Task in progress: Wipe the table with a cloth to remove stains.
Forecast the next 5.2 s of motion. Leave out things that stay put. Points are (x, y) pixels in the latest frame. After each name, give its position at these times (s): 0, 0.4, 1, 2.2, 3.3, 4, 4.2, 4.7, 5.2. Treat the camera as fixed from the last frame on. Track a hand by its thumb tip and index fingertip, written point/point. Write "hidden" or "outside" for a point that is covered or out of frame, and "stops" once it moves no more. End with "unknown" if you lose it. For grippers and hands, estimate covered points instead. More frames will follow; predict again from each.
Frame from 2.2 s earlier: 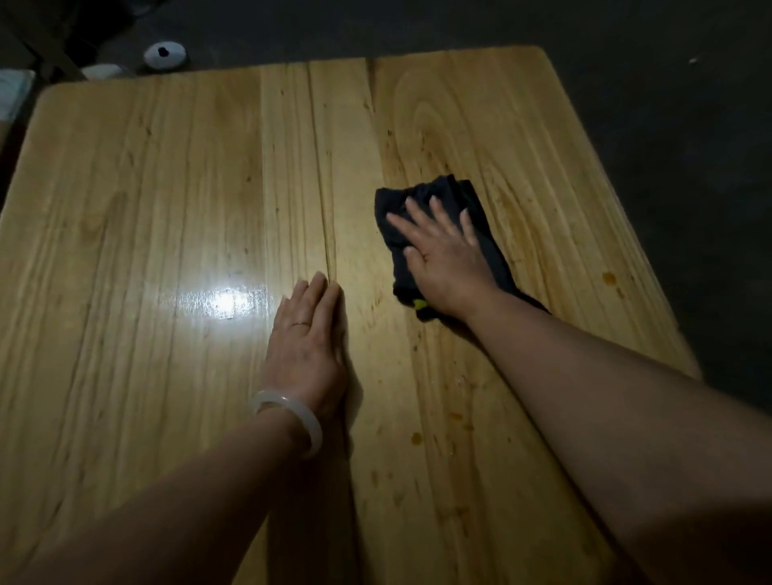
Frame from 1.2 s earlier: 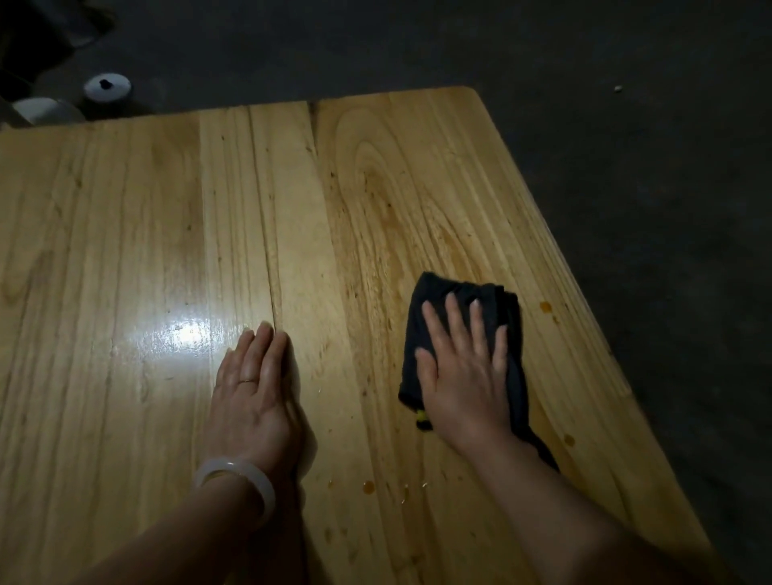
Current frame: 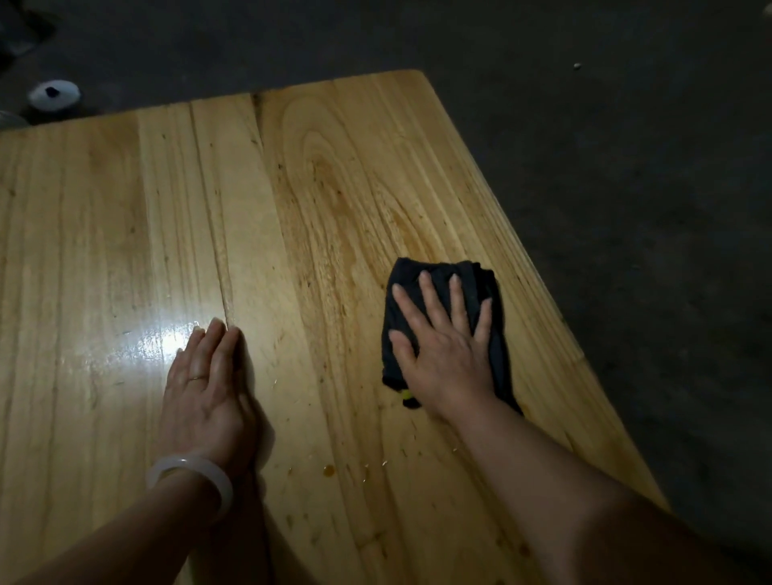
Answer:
dark gray cloth: (443, 328) (469, 306) (440, 397) (363, 432) (314, 400) (461, 438) (471, 470) outside (214, 540)
left hand: (231, 384)/(232, 328) (228, 377)/(231, 328) (234, 366)/(232, 327) (138, 479)/(146, 424) (153, 504)/(137, 436) (142, 506)/(153, 432) (141, 502)/(151, 432) (78, 567)/(107, 516) outside
right hand: (396, 327)/(401, 281) (424, 299)/(433, 259) (393, 400)/(388, 349) (321, 447)/(304, 393) (266, 399)/(267, 349) (466, 454)/(422, 420) (454, 476)/(420, 438) outside (223, 561)/(167, 558)

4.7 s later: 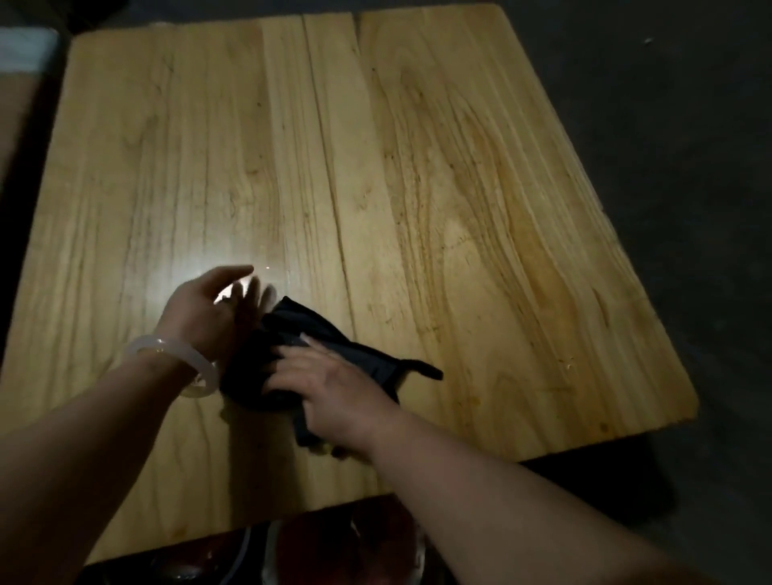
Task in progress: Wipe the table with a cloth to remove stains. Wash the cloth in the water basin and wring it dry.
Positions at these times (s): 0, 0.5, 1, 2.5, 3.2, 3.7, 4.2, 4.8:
dark gray cloth: (311, 365) (317, 310) (243, 378) (180, 520) (203, 511) (147, 542) (189, 513) (140, 544)
left hand: (236, 294)/(254, 268) (201, 386)/(238, 327) (84, 435)/(95, 403) (145, 534)/(142, 507) (181, 516)/(162, 490) (144, 502)/(176, 506) (174, 507)/(174, 505) (137, 509)/(158, 526)
right hand: (313, 394)/(270, 377) (321, 326)/(284, 316) (262, 367)/(210, 365) (196, 514)/(187, 485) (215, 521)/(203, 478) (128, 541)/(129, 548) (190, 486)/(204, 474) (118, 569)/(124, 566)

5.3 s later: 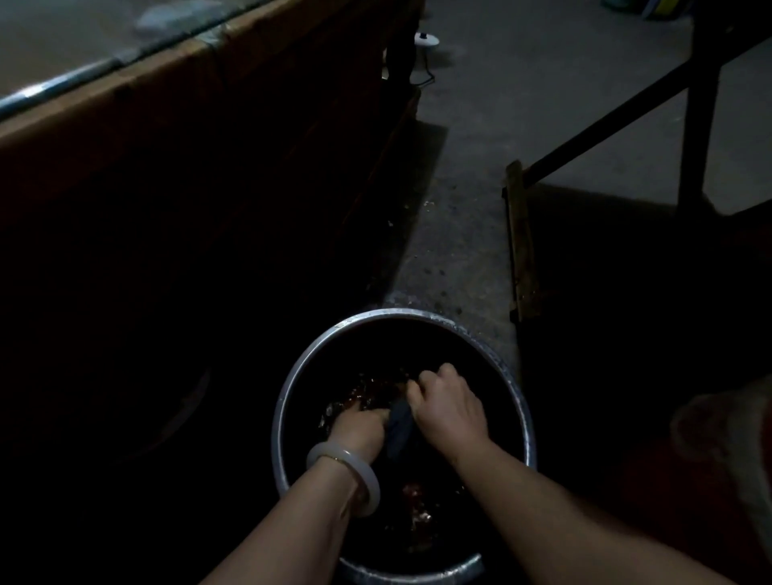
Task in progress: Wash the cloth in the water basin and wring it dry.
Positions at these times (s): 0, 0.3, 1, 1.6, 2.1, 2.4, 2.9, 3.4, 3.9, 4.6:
dark gray cloth: (401, 428) (402, 417) (384, 415) (381, 412) (376, 421) (398, 424) (367, 409) (399, 428) (383, 413) (393, 429)
left hand: (367, 415)/(366, 406) (385, 414)/(357, 398) (380, 397)/(394, 403) (358, 378)/(394, 412) (376, 391)/(396, 399) (381, 412)/(366, 389) (350, 371)/(388, 398) (403, 387)/(412, 400) (362, 382)/(400, 411) (384, 392)/(394, 401)
right hand: (410, 377)/(419, 381) (396, 424)/(414, 392) (381, 366)/(397, 384) (370, 433)/(376, 413) (375, 367)/(389, 394) (418, 387)/(428, 367) (354, 402)/(362, 412) (400, 374)/(408, 382) (361, 426)/(383, 414) (399, 375)/(410, 392)

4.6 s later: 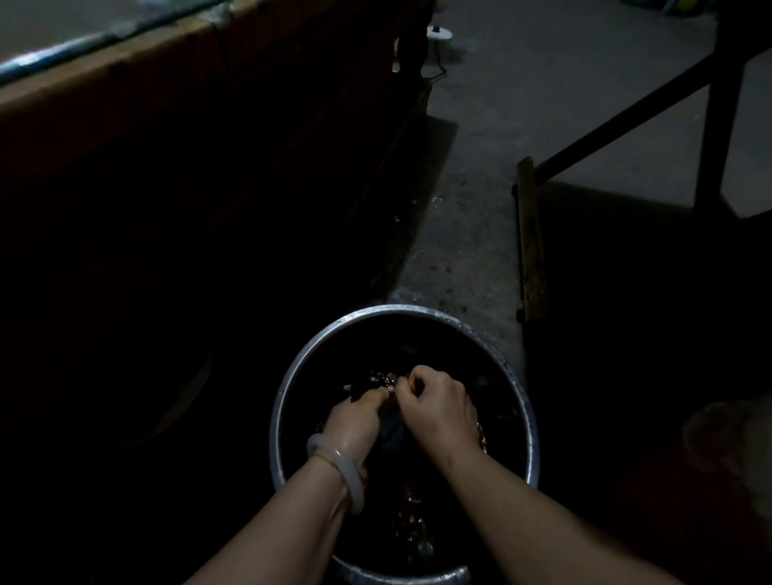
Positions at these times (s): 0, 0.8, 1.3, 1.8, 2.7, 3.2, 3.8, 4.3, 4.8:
dark gray cloth: (392, 428) (373, 389) (399, 419) (408, 425) (386, 337) (409, 359) (421, 398) (415, 399) (401, 351)
left hand: (385, 390)/(394, 399) (377, 387)/(393, 397) (371, 383)/(356, 393) (391, 453)/(388, 377) (390, 328)/(393, 309) (369, 357)/(383, 344) (407, 402)/(429, 348) (403, 438)/(402, 436) (388, 390)/(377, 295)
right hand: (400, 373)/(411, 391) (357, 380)/(375, 408) (418, 377)/(432, 377) (425, 425)/(422, 413) (374, 382)/(384, 317) (389, 388)/(383, 391) (406, 449)/(403, 426) (412, 410)/(402, 379) (404, 377)/(397, 342)

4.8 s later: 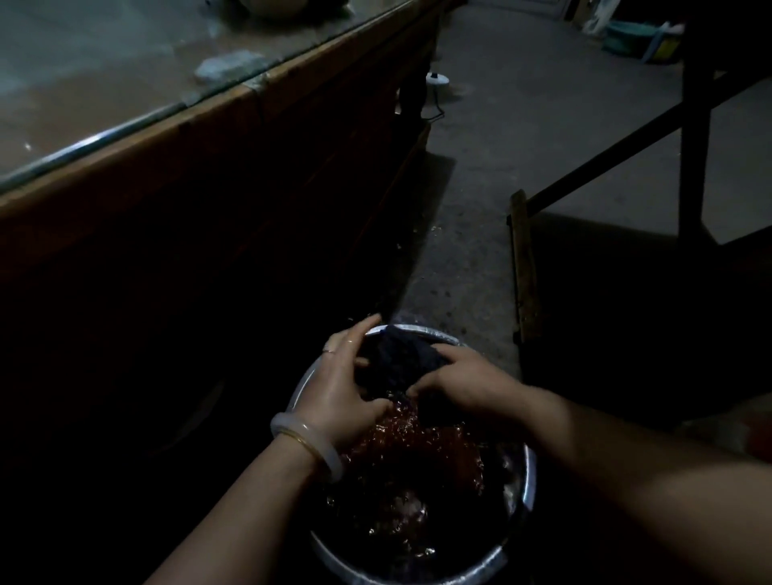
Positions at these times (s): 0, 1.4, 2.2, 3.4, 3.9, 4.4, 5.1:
dark gray cloth: (404, 365) (406, 403) (422, 407) (417, 398) (400, 371) (379, 334) (348, 163)
left hand: (392, 403)/(383, 313) (413, 420)/(414, 409) (419, 397)/(418, 370) (428, 460)/(417, 436) (418, 421)/(419, 395) (369, 288)/(381, 297) (328, 109)/(331, 98)
right hand: (407, 390)/(401, 358) (405, 394)/(365, 355) (417, 440)/(413, 437) (414, 381)/(408, 360) (412, 374)/(400, 329) (403, 313)/(395, 328) (361, 187)/(361, 153)

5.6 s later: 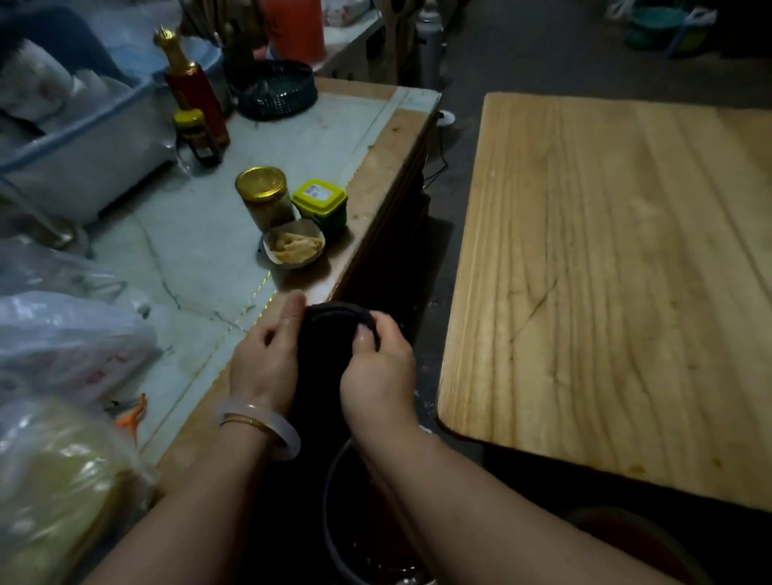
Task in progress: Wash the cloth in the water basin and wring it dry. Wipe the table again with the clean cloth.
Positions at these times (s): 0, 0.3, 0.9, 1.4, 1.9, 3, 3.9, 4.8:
dark gray cloth: (328, 356) (383, 268) (726, 150) outside (746, 95) (575, 278) (565, 303) (524, 292)
left hand: (306, 287)/(307, 321) (381, 248)/(416, 251) outside/(702, 96) outside/(725, 68) (661, 120)/(701, 47) (557, 300)/(561, 282) (476, 271)/(480, 274) (435, 262)/(437, 266)
right hand: (362, 320)/(345, 311) (407, 225)/(389, 177) outside/(684, 161) outside outside (596, 269)/(587, 258) (526, 295)/(547, 257) (501, 283)/(503, 251)

